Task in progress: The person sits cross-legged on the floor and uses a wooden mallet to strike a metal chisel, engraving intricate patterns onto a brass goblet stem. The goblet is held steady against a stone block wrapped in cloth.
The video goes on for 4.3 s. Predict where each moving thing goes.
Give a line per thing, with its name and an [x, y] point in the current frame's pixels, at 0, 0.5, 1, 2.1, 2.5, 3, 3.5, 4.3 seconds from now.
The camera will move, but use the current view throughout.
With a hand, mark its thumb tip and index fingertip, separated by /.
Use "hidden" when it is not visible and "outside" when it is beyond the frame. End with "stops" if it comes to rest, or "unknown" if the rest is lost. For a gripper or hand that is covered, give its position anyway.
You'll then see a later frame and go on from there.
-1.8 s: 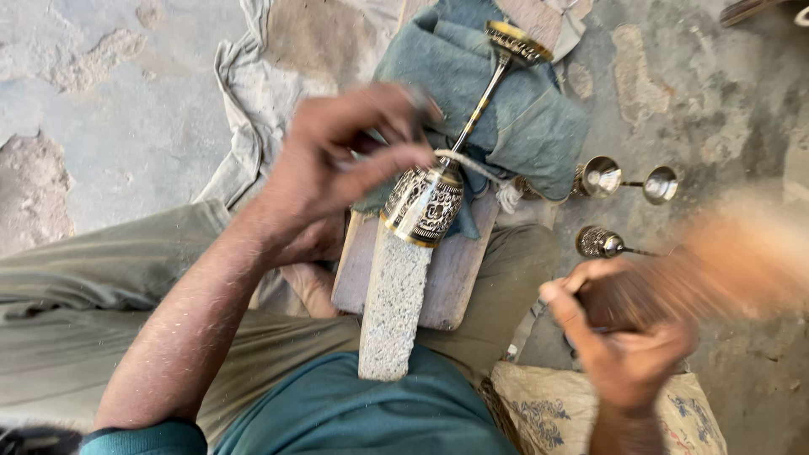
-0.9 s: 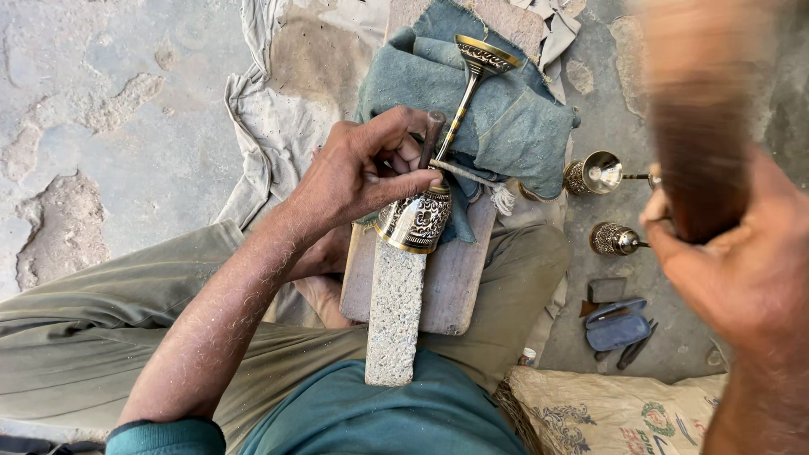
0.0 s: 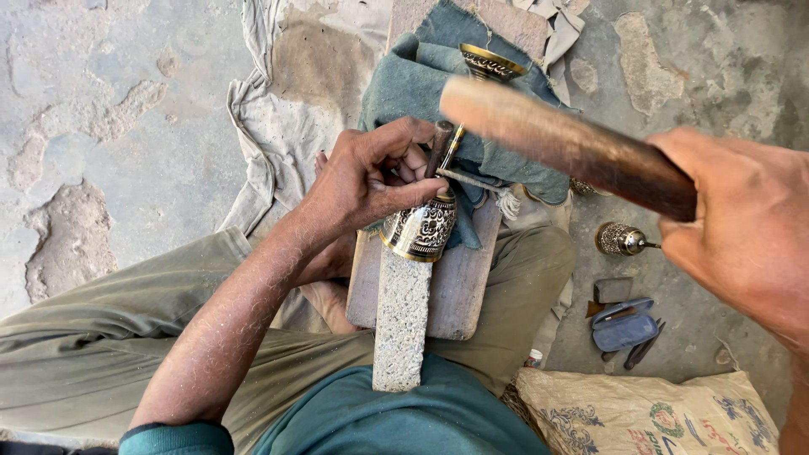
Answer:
wooden mallet stick: [575, 149] [587, 117] [629, 108] [689, 138] [610, 280] [511, 233] [501, 222] [617, 216]
metal chisel: [437, 149] [438, 153] [443, 154] [455, 166] [326, 161] [364, 229] [393, 304] [454, 191]
left hand: [440, 188]/[438, 144] [441, 191]/[442, 144] [442, 194]/[448, 148] [449, 207]/[463, 155] [349, 183]/[335, 163] [354, 243]/[361, 224] [408, 313]/[416, 287] [457, 221]/[449, 197]
right hand: [667, 198]/[658, 161] [653, 200]/[652, 168] [642, 202]/[649, 164] [628, 219]/[646, 214] [490, 262]/[516, 262] [449, 249]/[462, 253] [446, 241]/[460, 257] [536, 266]/[568, 247]

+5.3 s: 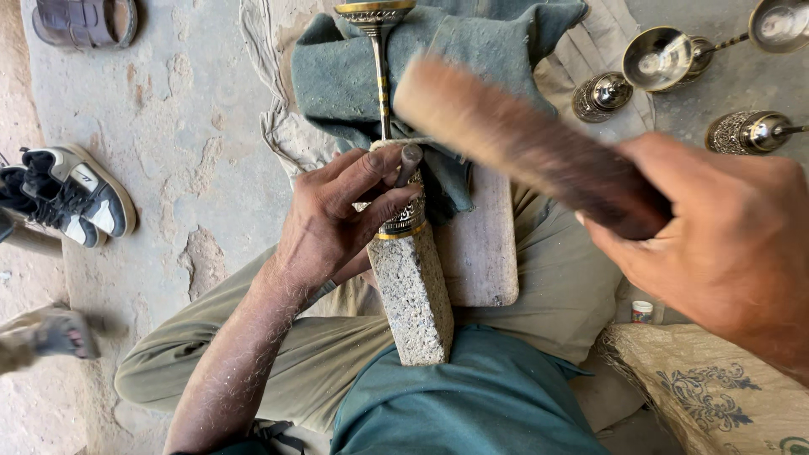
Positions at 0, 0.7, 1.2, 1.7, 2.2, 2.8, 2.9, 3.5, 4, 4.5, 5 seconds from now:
wooden mallet stick: [537, 145] [575, 128] [548, 148] [650, 126] [535, 172] [648, 19] [498, 134] outside outside outside [586, 119]
left hand: [413, 199]/[405, 143] [406, 202]/[403, 152] [402, 200]/[406, 154] [396, 198]/[401, 145] [405, 207]/[415, 151] [403, 205]/[406, 149] [404, 205]/[409, 150] [397, 199]/[399, 137] [398, 193]/[395, 130] [398, 193]/[395, 131] [400, 196]/[397, 140]
right hand: [592, 222]/[626, 197] [592, 224]/[640, 199] [604, 236]/[639, 207] [516, 220]/[540, 199] [597, 202]/[604, 157] [575, 175]/[582, 124] [573, 174]/[568, 117] [515, 140]/[531, 76] [556, 151]/[565, 83] [603, 148]/[614, 74] [660, 165]/[666, 105]

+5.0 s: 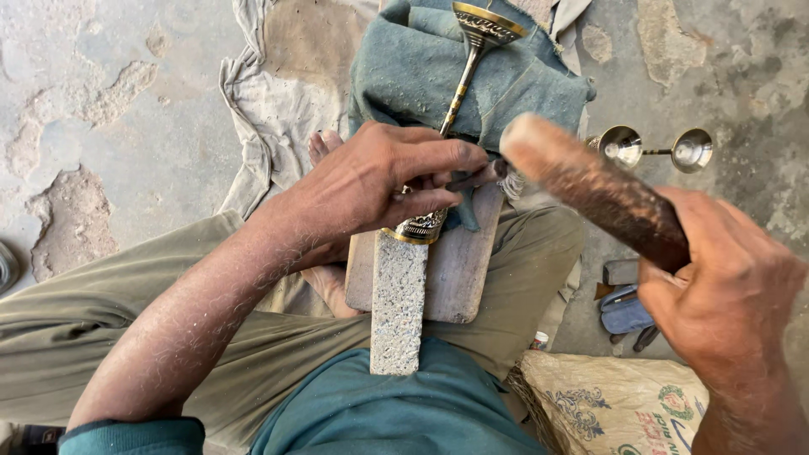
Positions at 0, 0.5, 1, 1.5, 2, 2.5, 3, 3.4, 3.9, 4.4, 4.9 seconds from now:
wooden mallet stick: [597, 192] [598, 206] [617, 186] [581, 345] [583, 331] [582, 334] [590, 341] [614, 329] [730, 243] [671, 248] [705, 252]
metal chisel: [478, 177] [478, 186] [423, 170] [361, 189] [365, 188] [369, 187] [375, 186] [435, 145] [469, 177] [461, 190] [464, 176]
left hand: [457, 204]/[482, 154] [462, 213]/[492, 164] [425, 194]/[429, 162] [388, 220]/[374, 184] [443, 230]/[382, 167] [442, 227]/[387, 167] [367, 201]/[370, 177] [435, 182]/[441, 137] [447, 207]/[481, 157] [439, 216]/[483, 170] [444, 209]/[483, 166]
right hand: [636, 240]/[659, 203] [637, 242]/[662, 213] [600, 251]/[624, 225] [479, 273]/[497, 273] [482, 268]/[500, 265] [482, 266]/[498, 265] [496, 267]/[512, 268] [501, 264]/[518, 259] [583, 307]/[618, 276] [616, 288]/[650, 261] [608, 293]/[638, 279]

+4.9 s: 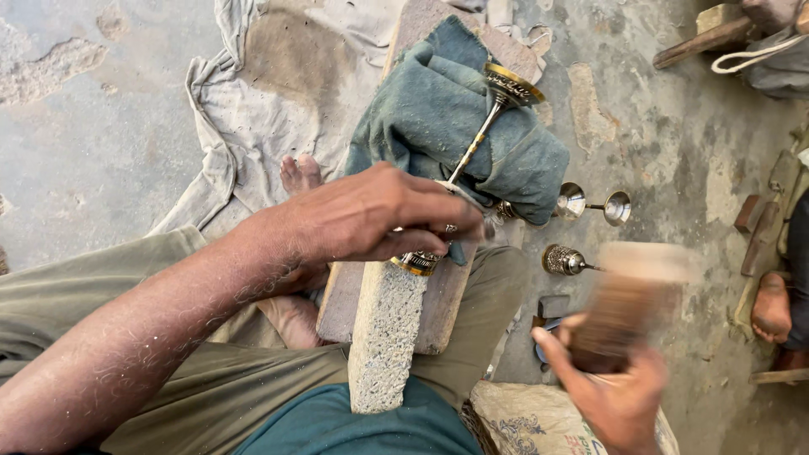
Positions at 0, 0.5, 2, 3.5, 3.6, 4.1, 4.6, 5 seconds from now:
wooden mallet stick: [622, 310] [675, 304] [573, 298] [652, 273] [611, 272] [599, 266] [643, 255] [586, 261]
left hand: [446, 259]/[486, 226] [450, 263]/[491, 224] [446, 261]/[490, 220] [458, 254]/[494, 213] [459, 253]/[496, 210] [461, 253]/[497, 209] [464, 252]/[503, 209] [460, 249]/[495, 210]
right hand: [551, 338]/[575, 328] [569, 356]/[601, 331] [585, 352]/[625, 324] [616, 320]/[641, 283] [613, 314]/[639, 289] [614, 311]/[646, 279] [614, 300]/[644, 280] [615, 312]/[653, 273]

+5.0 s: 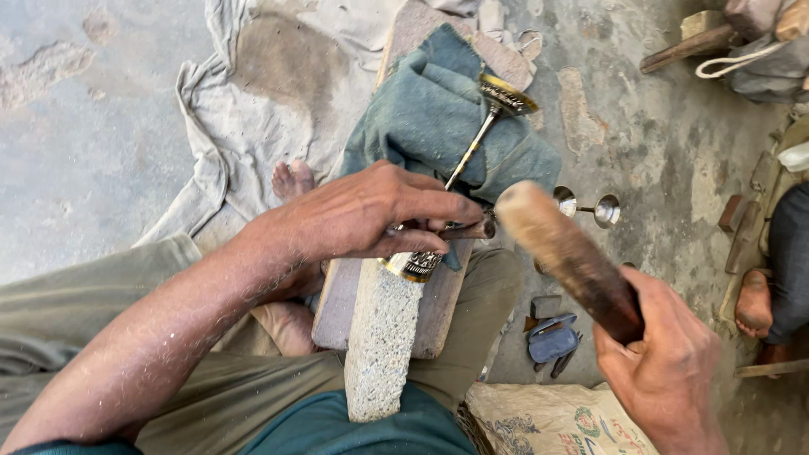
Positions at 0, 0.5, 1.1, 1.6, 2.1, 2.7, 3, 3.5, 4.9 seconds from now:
wooden mallet stick: [571, 262] [689, 307] [640, 230] [565, 244] [582, 234] [666, 202] [694, 196] [615, 219] [740, 178]
metal chisel: [466, 231] [447, 209] [459, 213] [457, 216] [458, 209] [455, 210] [459, 211] [462, 210] [438, 180]
left hand: [449, 254]/[482, 216] [445, 239]/[470, 197] [440, 242]/[469, 199] [440, 248]/[464, 207] [442, 237]/[467, 194] [442, 240]/[469, 194] [444, 242]/[470, 200] [445, 242]/[472, 199] [435, 220]/[434, 184]
right hand: [600, 311]/[634, 273] [558, 312]/[597, 290] [565, 304]/[588, 268] [601, 296]/[615, 251] [624, 287]/[644, 250] [616, 284]/[653, 240] [626, 283]/[653, 247] [636, 286]/[667, 246] [631, 282]/[659, 248]

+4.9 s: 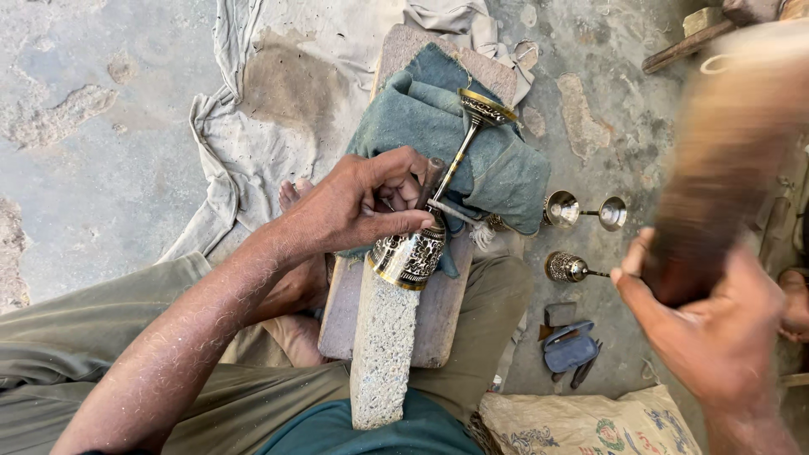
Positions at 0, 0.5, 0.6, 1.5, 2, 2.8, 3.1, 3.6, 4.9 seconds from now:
wooden mallet stick: [727, 164] [577, 169] [557, 202] [559, 183] [630, 130] [576, 182] [730, 192] [578, 156] [575, 121]
left hand: [428, 224]/[425, 189] [429, 230]/[433, 190] [430, 229]/[427, 192] [430, 227]/[433, 186] [432, 226]/[443, 184] [433, 227]/[448, 188] [430, 217]/[436, 174] [426, 220]/[429, 178] [425, 222]/[428, 180]
right hand: [626, 275]/[652, 240] [637, 249]/[643, 202] [629, 243]/[637, 204] [637, 246]/[629, 199] [618, 238]/[632, 191] [621, 245]/[619, 209] [635, 243]/[666, 206] [647, 226]/[642, 184] [629, 207]/[639, 180]

